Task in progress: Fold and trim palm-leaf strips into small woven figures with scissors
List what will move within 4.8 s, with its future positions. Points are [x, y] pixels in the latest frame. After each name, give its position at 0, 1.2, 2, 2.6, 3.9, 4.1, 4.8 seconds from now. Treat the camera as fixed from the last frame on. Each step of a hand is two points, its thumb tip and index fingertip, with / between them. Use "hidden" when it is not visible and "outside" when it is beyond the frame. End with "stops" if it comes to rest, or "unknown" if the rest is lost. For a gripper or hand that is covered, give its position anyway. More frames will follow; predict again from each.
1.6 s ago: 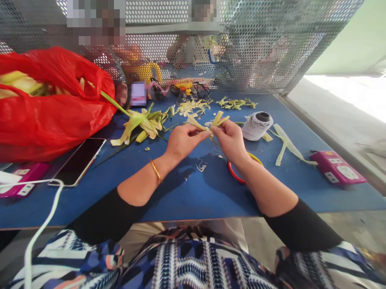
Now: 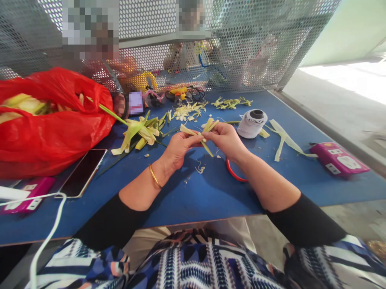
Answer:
woven palm-leaf figure: [202, 136] [202, 138] [201, 137] [200, 137] [198, 137] [196, 137] [192, 137]
left hand: [208, 136]/[202, 137] [207, 142]/[199, 137] [206, 136]/[203, 139] [206, 136]/[203, 140] [200, 134]/[199, 136] [197, 133]/[198, 134] [191, 133]/[192, 133]
right hand: [199, 133]/[204, 135] [196, 135]/[203, 139] [199, 133]/[205, 136] [200, 135]/[206, 136] [207, 132]/[202, 127] [210, 127]/[207, 124] [210, 132]/[212, 133]

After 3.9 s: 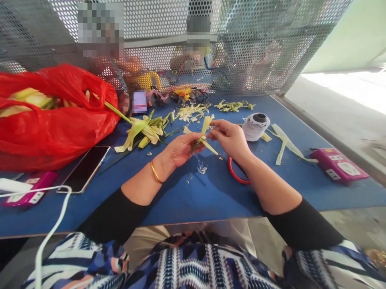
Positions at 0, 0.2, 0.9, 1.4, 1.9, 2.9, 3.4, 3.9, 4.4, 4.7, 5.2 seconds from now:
woven palm-leaf figure: [202, 138] [200, 138] [195, 137] [195, 137] [192, 137] [204, 147] [209, 143] [199, 135] [198, 134] [203, 145] [211, 142]
short piece of white thread: [209, 133] [209, 132] [208, 133] [213, 126] [219, 126] [207, 138] hidden hidden hidden hidden hidden
left hand: [204, 135]/[204, 136] [201, 134]/[202, 135] [194, 134]/[196, 134] [195, 134]/[198, 134] [193, 133]/[195, 134] [210, 147]/[207, 148] [214, 143]/[211, 144] [204, 133]/[203, 134] [203, 137]/[202, 137] [206, 148]/[207, 147] [215, 146]/[206, 138]
right hand: [211, 133]/[206, 128] [214, 128]/[212, 125] [213, 133]/[215, 135] [220, 124]/[221, 127] [223, 121]/[223, 124] [211, 136]/[209, 142] [209, 140]/[215, 144] [204, 140]/[207, 148] [201, 143]/[206, 151] [212, 129]/[215, 136] [209, 142]/[213, 145]

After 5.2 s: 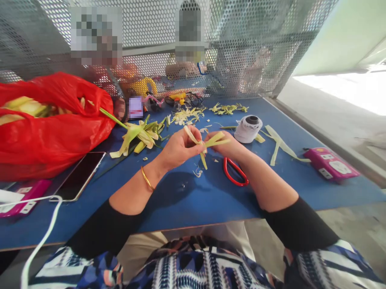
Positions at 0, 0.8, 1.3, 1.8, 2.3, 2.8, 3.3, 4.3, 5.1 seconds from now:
woven palm-leaf figure: [204, 145] [196, 148] [197, 138] [195, 152] [194, 136] [191, 138] [194, 148] [191, 147] [189, 143]
left hand: [208, 149]/[200, 142] [201, 150]/[200, 150] [199, 140]/[198, 137] [200, 156]/[195, 151] [200, 137]/[196, 135] [194, 138]/[194, 137] [205, 150]/[197, 146] [194, 153]/[193, 150] [191, 146]/[190, 144]
right hand: [203, 145]/[208, 148] [203, 136]/[205, 143] [201, 145]/[204, 149] [201, 142]/[201, 149] [199, 145]/[203, 150] [198, 141]/[201, 148] [202, 137]/[205, 144] [200, 142]/[201, 149] [197, 145]/[197, 152]

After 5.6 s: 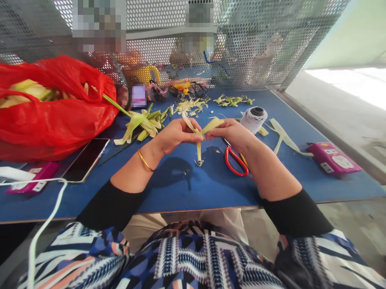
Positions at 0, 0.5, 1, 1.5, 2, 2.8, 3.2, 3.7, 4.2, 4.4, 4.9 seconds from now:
woven palm-leaf figure: [200, 135] [193, 129] [191, 133] [202, 142] [192, 128] [197, 152] [192, 154] stops
left hand: [205, 140]/[199, 132] [199, 132]/[196, 130] [198, 136]/[195, 131] [208, 150]/[205, 140] [191, 133]/[193, 130] [189, 144]/[190, 145] [188, 150]/[185, 151] [189, 154]/[187, 158] [191, 149]/[189, 151] [193, 149]/[190, 150] [193, 153]/[192, 150]
right hand: [204, 133]/[207, 137] [199, 130]/[200, 136] [198, 134]/[198, 140] [203, 137]/[207, 140] [202, 136]/[202, 140] [200, 144]/[201, 147] [200, 145]/[201, 148] [198, 146]/[201, 150] [196, 149]/[196, 153] [194, 150]/[197, 154] [191, 147]/[194, 150]

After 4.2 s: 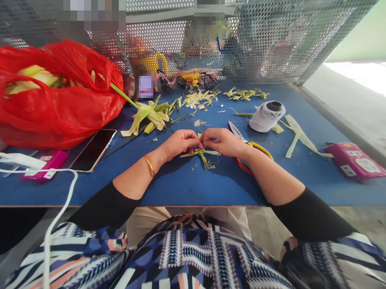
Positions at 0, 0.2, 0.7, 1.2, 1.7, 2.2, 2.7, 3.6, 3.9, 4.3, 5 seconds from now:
left hand: [201, 144]/[198, 146] [202, 144]/[199, 145] [203, 148]/[201, 145] [207, 145]/[200, 144] [207, 144]/[199, 143] [205, 145]/[198, 142] [198, 143]/[197, 142] [197, 139]/[202, 138] [199, 137]/[203, 138] [193, 138]/[194, 141] [193, 138]/[193, 141]
right hand: [205, 144]/[205, 149] [203, 145]/[206, 149] [200, 141]/[204, 145] [207, 138]/[202, 136] [203, 143]/[204, 145] [203, 143]/[201, 143] [205, 143]/[196, 138] [202, 141]/[201, 142] [204, 140]/[202, 141] [214, 136]/[212, 139] [207, 139]/[204, 141]

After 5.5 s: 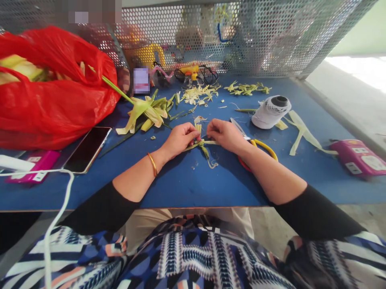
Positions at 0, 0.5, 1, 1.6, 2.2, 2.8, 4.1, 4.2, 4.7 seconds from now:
woven palm-leaf figure: [201, 144] [201, 144] [201, 144] [199, 144] [206, 128] [199, 130] [186, 122] [186, 121] [190, 123]
red and yellow scissors: [252, 142] [252, 142] [252, 142] [252, 142] [252, 142] [252, 142] [246, 143] [229, 144] [215, 141]
left hand: [202, 134]/[199, 137] [202, 132]/[198, 136] [201, 133]/[198, 137] [204, 133]/[197, 136] [193, 103]/[191, 107] [208, 130]/[204, 134] [193, 120]/[191, 124] [191, 119]/[190, 123] [191, 120]/[193, 124]
right hand: [209, 134]/[206, 134] [202, 130]/[204, 134] [201, 135]/[205, 138] [203, 134]/[205, 137] [209, 121]/[210, 124] [213, 117]/[217, 121] [237, 153]/[234, 145] [223, 156]/[223, 148] [203, 151]/[207, 147]

